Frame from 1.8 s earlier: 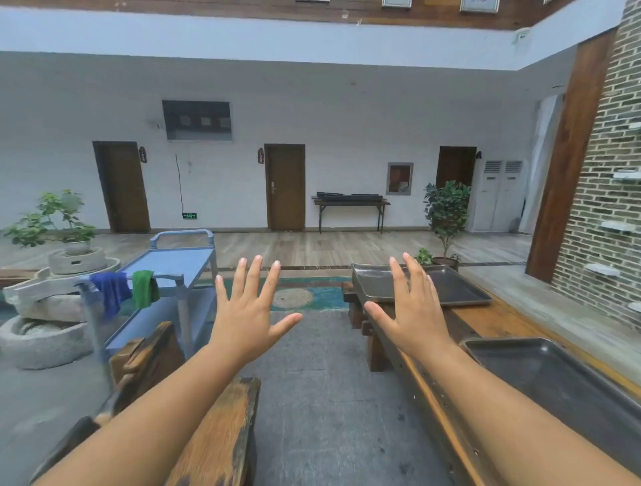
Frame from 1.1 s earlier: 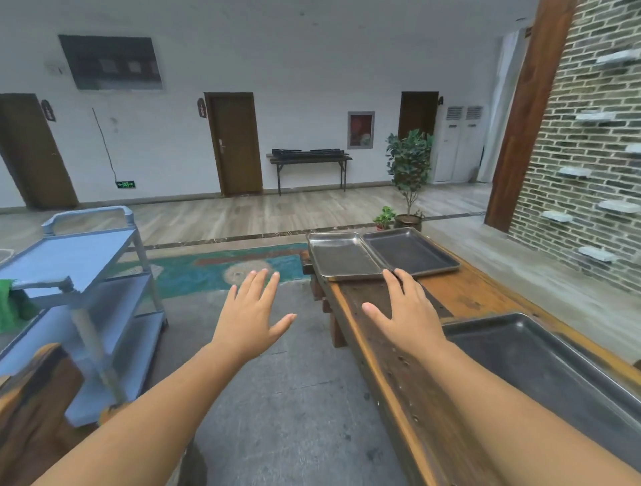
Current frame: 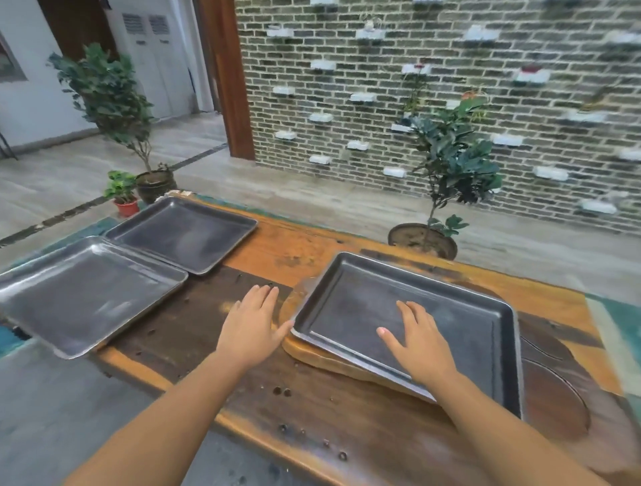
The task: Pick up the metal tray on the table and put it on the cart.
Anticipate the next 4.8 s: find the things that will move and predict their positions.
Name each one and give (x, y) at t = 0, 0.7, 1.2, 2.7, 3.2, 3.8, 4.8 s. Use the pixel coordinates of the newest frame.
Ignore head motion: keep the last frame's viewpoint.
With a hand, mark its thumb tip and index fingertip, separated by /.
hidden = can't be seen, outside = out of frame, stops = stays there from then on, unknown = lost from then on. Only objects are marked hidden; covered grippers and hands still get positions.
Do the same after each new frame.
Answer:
large dark metal tray: (406, 326) (406, 326) (406, 326) (405, 327) (422, 262) (420, 207) (184, 248)
left hand: (290, 320)/(273, 287) (351, 286)/(340, 268) (347, 289)/(340, 270) (320, 291)/(314, 283) (323, 232)/(313, 228) (308, 184)/(299, 179) (22, 286)/outside
right hand: (381, 326)/(398, 300) (446, 313)/(466, 304) (468, 335)/(495, 330) (517, 371)/(532, 379) (548, 291)/(560, 291) (561, 224)/(568, 226) (308, 206)/(316, 207)

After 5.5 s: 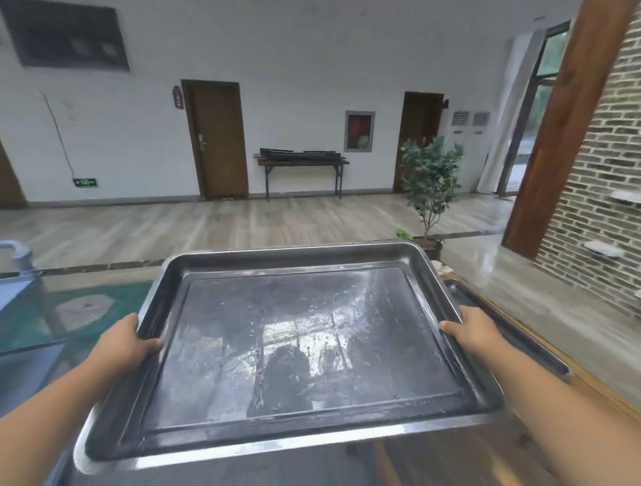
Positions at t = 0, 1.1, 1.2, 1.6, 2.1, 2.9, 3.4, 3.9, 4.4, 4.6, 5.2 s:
large dark metal tray: (298, 344) (187, 282) (170, 283) (95, 275) (22, 282) outside outside outside outside stops
left hand: (163, 343)/(147, 335) (50, 327)/(31, 326) (33, 331)/(13, 328) outside outside outside outside outside outside outside outside
right hand: (440, 327)/(443, 328) (273, 251)/(275, 251) (257, 250)/(259, 251) (187, 240)/(189, 240) (117, 242)/(120, 241) (7, 251)/(7, 250) outside outside outside outside outside

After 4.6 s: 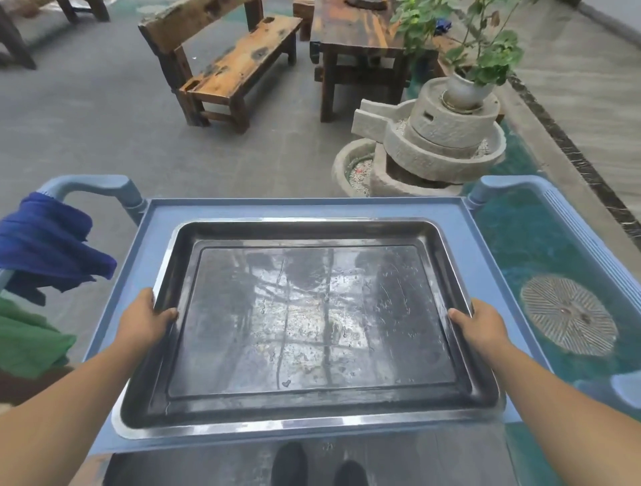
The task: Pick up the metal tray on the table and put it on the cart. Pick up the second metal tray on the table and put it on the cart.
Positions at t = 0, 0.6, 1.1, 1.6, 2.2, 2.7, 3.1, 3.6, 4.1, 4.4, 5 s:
large dark metal tray: (311, 321) (310, 319) (311, 322) (310, 323) (302, 314) (307, 309) (289, 314) (357, 300) hidden hidden hidden
left hand: (173, 310)/(152, 313) (175, 320)/(158, 286) (277, 403)/(265, 360) (286, 431)/(268, 364) (311, 413)/(277, 362) (320, 403)/(283, 360) (329, 380)/(310, 345) outside/(527, 485) unknown
right hand: (450, 309)/(456, 312) (448, 307)/(468, 291) (389, 380)/(403, 338) (381, 423)/(394, 347) (396, 383)/(389, 319) (402, 371)/(388, 308) (398, 366)/(417, 314) outside unknown

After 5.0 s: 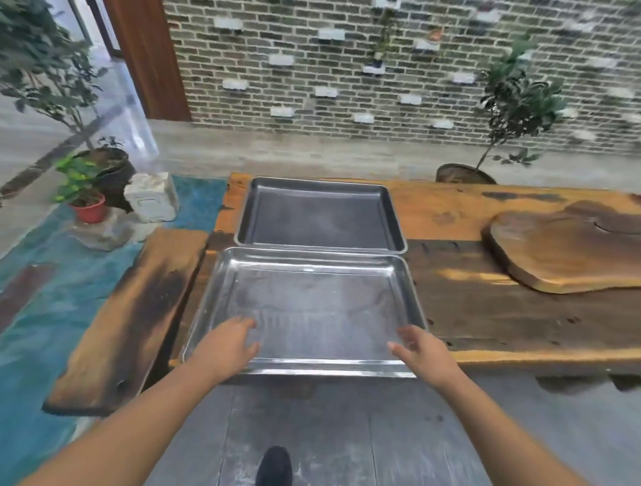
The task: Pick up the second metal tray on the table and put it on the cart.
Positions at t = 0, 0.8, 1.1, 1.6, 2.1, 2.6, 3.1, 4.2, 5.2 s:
shiny silver metal tray: (311, 313) (314, 310) (314, 316) (313, 321) (307, 292) (274, 215) (191, 251) hidden hidden
left hand: (261, 338)/(256, 321) (227, 318)/(211, 294) (218, 322)/(207, 309) (211, 322)/(205, 318) (194, 293)/(192, 287) (142, 232)/(136, 224) (11, 359)/outside unknown
right hand: (388, 346)/(398, 334) (404, 324)/(423, 304) (411, 335)/(428, 322) (416, 338)/(424, 337) (421, 309)/(425, 306) (401, 227)/(404, 226) (308, 208)/(312, 206) outside unknown

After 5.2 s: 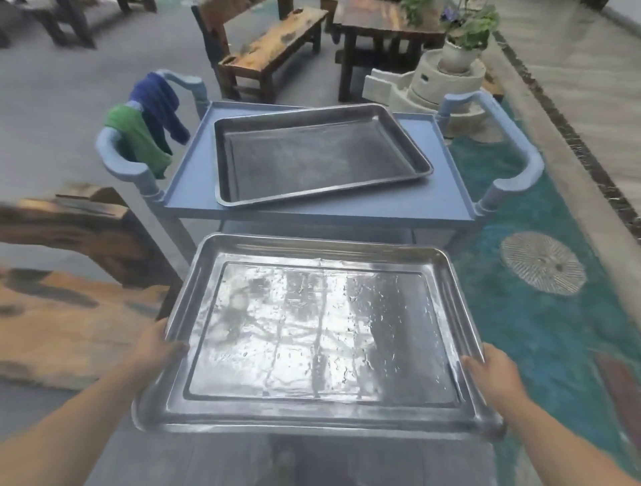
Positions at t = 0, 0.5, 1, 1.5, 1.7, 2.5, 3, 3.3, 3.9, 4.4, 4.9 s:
shiny silver metal tray: (322, 334) (301, 283) (309, 264) (317, 239) (317, 235) (314, 240) (310, 245) (310, 244) (300, 243) (303, 239) (286, 247)
left hand: (184, 346)/(180, 333) (199, 298)/(198, 290) (230, 272)/(226, 269) (248, 237)/(240, 236) (249, 234)/(242, 232) (249, 239)/(240, 228) (288, 263)/(284, 252) (289, 267)/(286, 253) (297, 270)/(288, 256) (300, 268)/(289, 257) (293, 267)/(286, 259)
right hand: (468, 358)/(471, 366) (424, 317)/(430, 323) (403, 281)/(407, 283) (395, 247)/(401, 249) (393, 245)/(401, 246) (388, 243)/(396, 246) (334, 269)/(342, 255) (334, 269)/(342, 258) (337, 260)/(348, 250) (342, 258)/(352, 249) (341, 261)/(346, 255)

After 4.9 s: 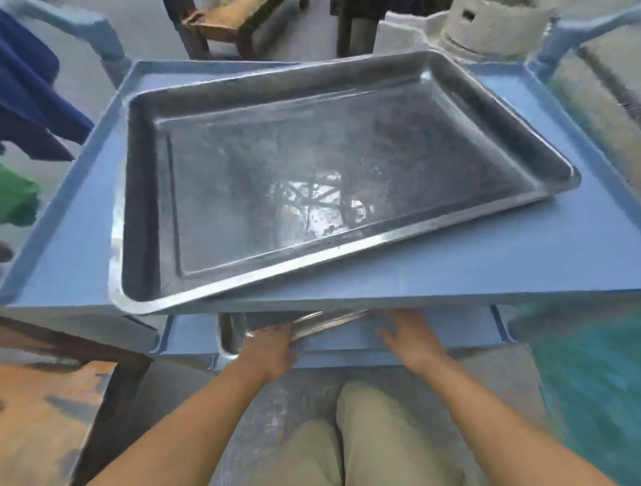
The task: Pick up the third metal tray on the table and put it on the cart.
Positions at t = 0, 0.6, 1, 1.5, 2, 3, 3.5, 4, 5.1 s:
shiny silver metal tray: (285, 326) (275, 350) (275, 350) hidden hidden hidden hidden hidden hidden
left hand: (300, 351)/(288, 330) (393, 442)/(383, 403) unknown
right hand: (381, 330)/(386, 313) outside unknown

